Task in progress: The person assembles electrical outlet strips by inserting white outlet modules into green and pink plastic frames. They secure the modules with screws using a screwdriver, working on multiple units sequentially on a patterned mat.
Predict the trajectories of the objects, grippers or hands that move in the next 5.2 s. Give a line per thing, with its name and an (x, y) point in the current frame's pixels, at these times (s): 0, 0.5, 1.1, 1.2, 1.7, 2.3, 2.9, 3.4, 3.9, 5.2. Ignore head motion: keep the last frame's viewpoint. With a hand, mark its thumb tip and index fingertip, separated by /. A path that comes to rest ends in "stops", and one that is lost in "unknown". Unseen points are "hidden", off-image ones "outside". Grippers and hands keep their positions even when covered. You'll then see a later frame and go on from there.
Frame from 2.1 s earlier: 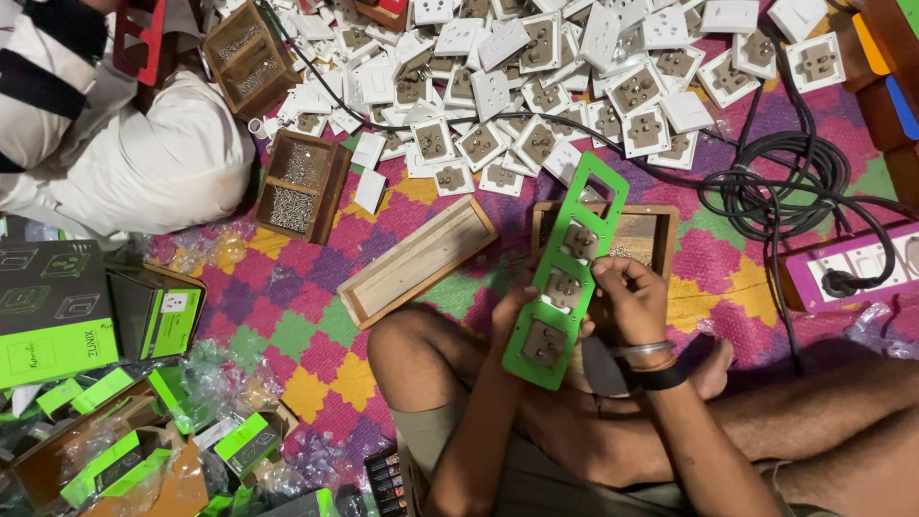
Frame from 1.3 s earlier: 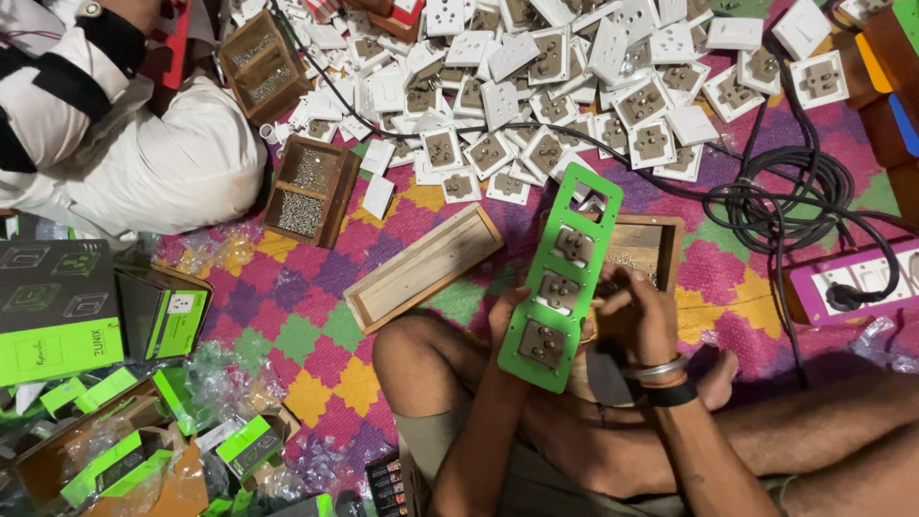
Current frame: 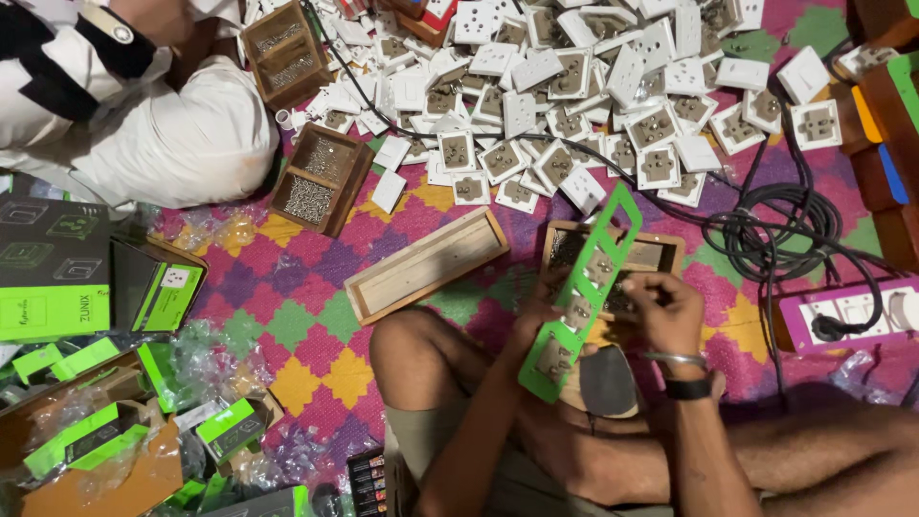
green plastic outlet frame: (583, 293) (600, 301) (601, 300) (600, 301) (610, 308) (609, 322) (543, 239) (498, 245) stops
left hand: (564, 311)/(572, 268) (573, 329)/(594, 282) (574, 325)/(593, 279) (576, 327)/(598, 282) (587, 336)/(606, 291) (602, 360)/(621, 298) (547, 278)/(509, 212) (512, 279)/(462, 222) (512, 271)/(460, 217) (495, 279)/(463, 216)
right hand: (628, 285)/(631, 279) (618, 294)/(616, 285) (616, 291)/(615, 279) (614, 292)/(618, 280) (633, 286)/(644, 277) (699, 268)/(680, 272) (694, 295)/(692, 283) (789, 369)/(804, 357) (736, 218)/(748, 212) (705, 175)/(716, 153)

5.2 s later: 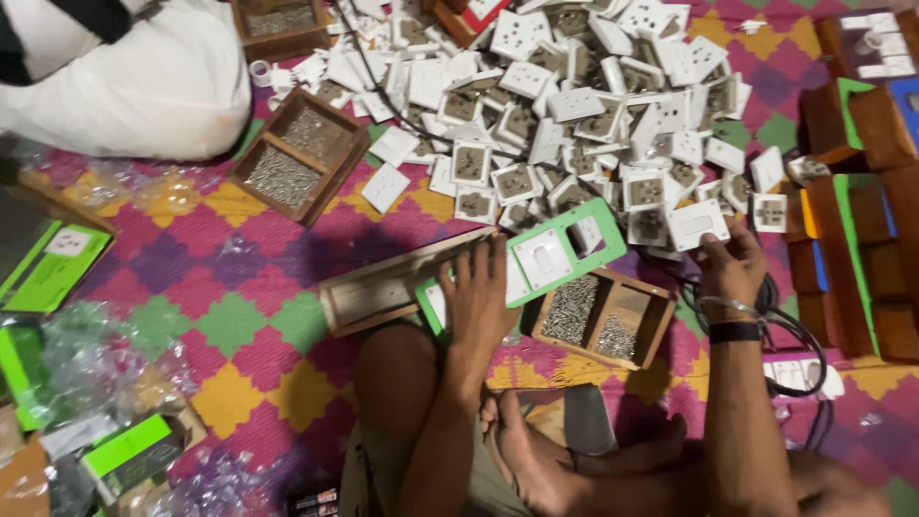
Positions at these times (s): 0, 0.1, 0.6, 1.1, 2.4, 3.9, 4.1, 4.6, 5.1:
green plastic outlet frame: (521, 267) (522, 264) (520, 259) (539, 290) (556, 316) (533, 306) stops
white switch module: (698, 224) (695, 225) (647, 255) stops
white five-hole socket module: hidden hidden hidden (683, 279) (627, 306) (602, 293) (603, 294) (604, 302) (609, 299)
left hand: (513, 304)/(499, 234) (515, 306)/(497, 235) (524, 298)/(488, 236) (537, 322)/(516, 256) (558, 353)/(540, 280) (552, 335)/(560, 264) (554, 334)/(561, 262) (551, 339)/(568, 267) (562, 347)/(568, 268)
right hand: (707, 236)/(718, 219) (709, 244)/(720, 226) (638, 209)/(642, 182) (688, 299)/(725, 272) (662, 335)/(650, 324) (582, 339)/(588, 331) (604, 345)/(607, 343) (637, 332)/(633, 323) (631, 318)/(647, 311)

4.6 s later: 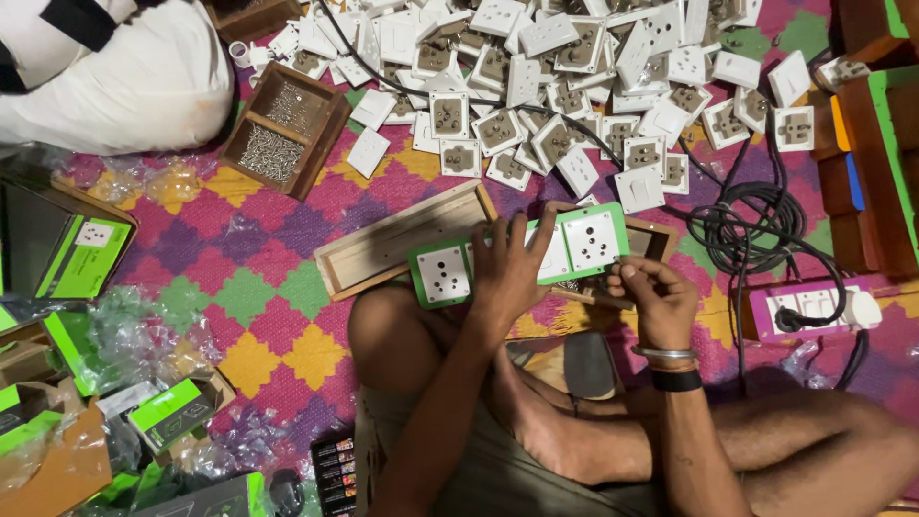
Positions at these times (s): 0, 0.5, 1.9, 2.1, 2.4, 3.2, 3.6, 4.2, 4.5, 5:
green plastic outlet frame: (520, 256) (523, 254) (515, 251) (518, 255) (519, 255) (510, 251) (512, 256) (534, 267) (538, 266) (515, 250)
white five-hole socket module: (590, 241) (597, 239) (584, 228) (589, 233) (590, 234) (579, 222) (583, 234) (609, 258) (614, 258) (581, 220)
left hand: (540, 284)/(549, 207) (551, 291)/(549, 209) (543, 277)/(534, 199) (544, 285)/(539, 206) (545, 281)/(544, 205) (543, 266)/(531, 198) (541, 283)/(538, 205) (568, 301)/(570, 222) (569, 297)/(580, 222) (548, 264)/(533, 197)
right hand: (628, 271)/(625, 261) (622, 256)/(640, 248) (589, 279)/(597, 281) (589, 273)/(587, 266) (590, 269)/(586, 262) (556, 274)/(559, 264) (604, 275)/(600, 265) (639, 238)/(638, 232) (641, 235)/(663, 226) (547, 293)/(560, 273)

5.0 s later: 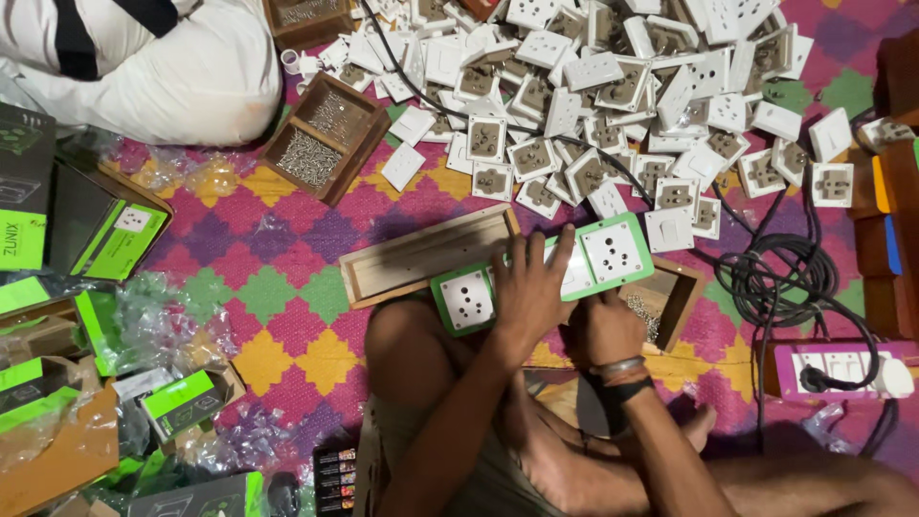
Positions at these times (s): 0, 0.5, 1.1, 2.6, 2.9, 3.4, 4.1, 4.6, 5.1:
green plastic outlet frame: (543, 274) (542, 273) (543, 279) (565, 287) (560, 292) (565, 281) (536, 334) (509, 349) (572, 365)
white five-hole socket module: (612, 251) (611, 252) (616, 265) (639, 273) (630, 271) (630, 264) (613, 274) (551, 275) (624, 295)
left hand: (575, 291)/(567, 225) (572, 294)/(565, 225) (572, 317)/(575, 233) (597, 319)/(616, 257) (587, 330)/(602, 256) (603, 334)/(609, 252) (606, 355)/(658, 290) (536, 320)/(544, 255) (577, 311)/(629, 305)
right hand: (570, 320)/(584, 301) (598, 305)/(595, 301) (626, 274)/(620, 263) (679, 287)/(669, 269) (667, 284)/(656, 264) (666, 275)/(652, 256) (652, 277)/(624, 270) (622, 291)/(621, 279) (628, 302)/(632, 297)

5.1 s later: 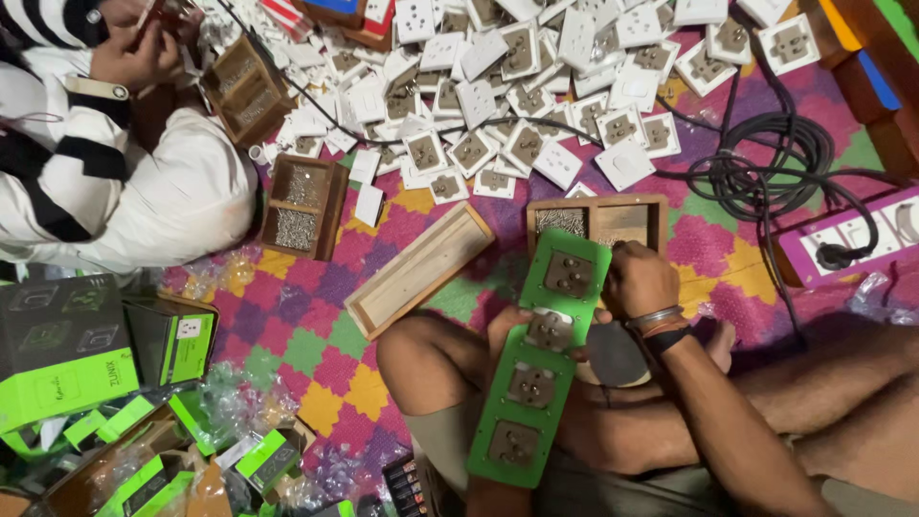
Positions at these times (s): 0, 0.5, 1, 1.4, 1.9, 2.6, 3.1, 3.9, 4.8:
green plastic outlet frame: (540, 359) (539, 352) (540, 358) (539, 361) (533, 360) (533, 366) (533, 362) (555, 376) (553, 371)
white five-hole socket module: (569, 274) (567, 272) (568, 277) (568, 278) (556, 271) (557, 275) (550, 271) (593, 294) (593, 292)
left hand: (525, 306)/(582, 281) (523, 312)/(569, 295) (537, 311)/(576, 289) (541, 311)/(587, 297) (519, 300)/(565, 275) (520, 306)/(571, 277) (524, 301)/(563, 279) (570, 331)/(588, 286) (576, 328)/(577, 263)
right hand: (610, 269)/(612, 263) (626, 260)/(622, 257) (600, 269)/(595, 269) (598, 267)/(596, 266) (599, 276)/(591, 271) (627, 252)/(608, 257) (611, 276)/(606, 264) (606, 269)/(604, 267) (601, 266)/(600, 263)

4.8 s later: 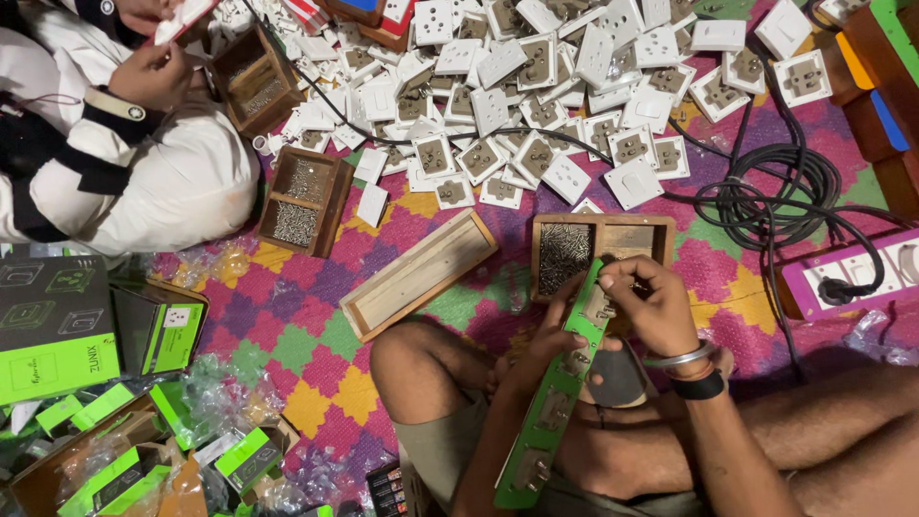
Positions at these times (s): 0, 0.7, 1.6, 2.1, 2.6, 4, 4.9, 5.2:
green plastic outlet frame: (553, 383) (555, 384) (579, 363) (563, 345) (555, 344) stops
white five-hole socket module: (597, 306) (603, 306) (627, 289) (592, 265) (581, 261) (565, 255) stops
left hand: (579, 341)/(582, 276) (584, 347)/(589, 279) (566, 341)/(613, 291) (530, 330)/(593, 301) (529, 323)/(588, 295) (523, 315)/(573, 294) (524, 315)/(574, 295) (541, 312)/(590, 298)
right hand: (607, 280)/(605, 277) (619, 270)/(626, 255) (652, 251)/(648, 259) (657, 241)/(658, 245) (617, 290)/(621, 281) (603, 291)/(599, 292) (616, 291)/(619, 286) (612, 295)/(618, 285)

